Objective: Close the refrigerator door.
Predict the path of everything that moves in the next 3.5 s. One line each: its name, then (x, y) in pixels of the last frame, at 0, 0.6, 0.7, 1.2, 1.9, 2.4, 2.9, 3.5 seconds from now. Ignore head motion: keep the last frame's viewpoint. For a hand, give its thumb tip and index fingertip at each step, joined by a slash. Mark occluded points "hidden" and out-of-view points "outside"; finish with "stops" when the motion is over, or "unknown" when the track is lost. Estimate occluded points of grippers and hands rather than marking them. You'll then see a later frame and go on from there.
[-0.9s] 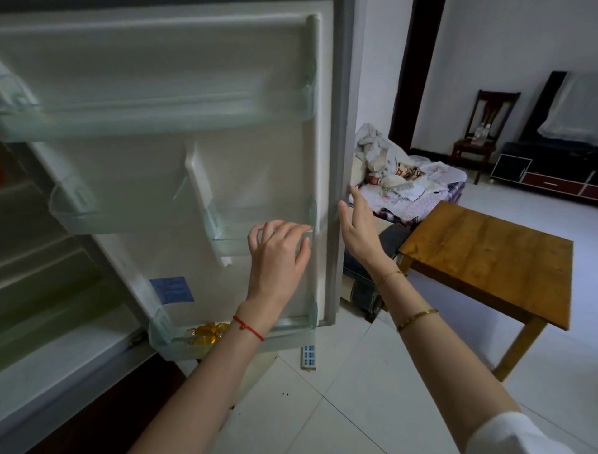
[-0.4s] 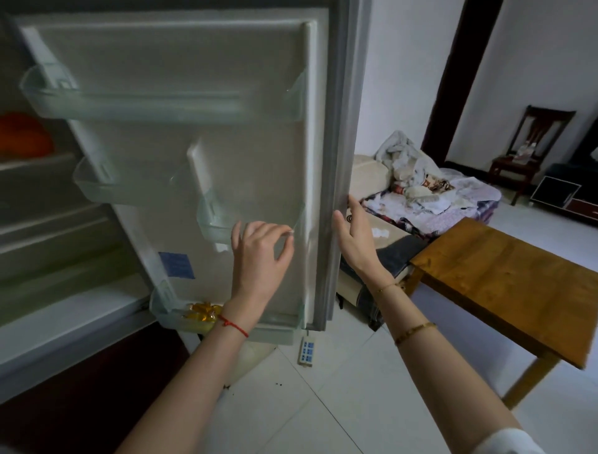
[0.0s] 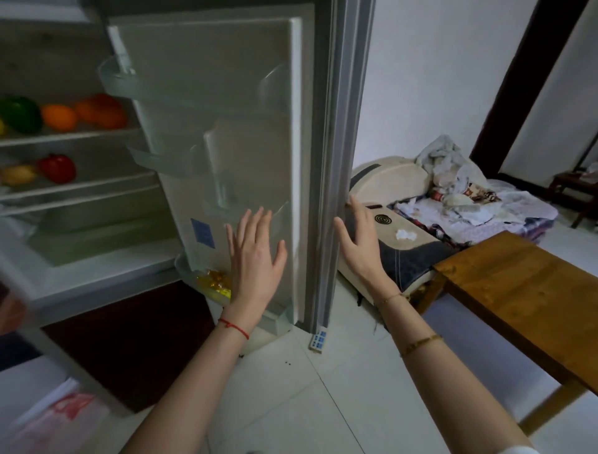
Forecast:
dark red refrigerator door: (238, 173) (209, 202) (200, 209) (64, 233) outside outside outside outside
left hand: (280, 240)/(267, 213) (257, 298)/(220, 259) (242, 305)/(194, 269) (133, 344)/(28, 305) outside outside outside outside
right hand: (336, 216)/(353, 193) (283, 270)/(287, 233) (262, 277)/(263, 238) (93, 318)/(92, 266) outside outside outside outside

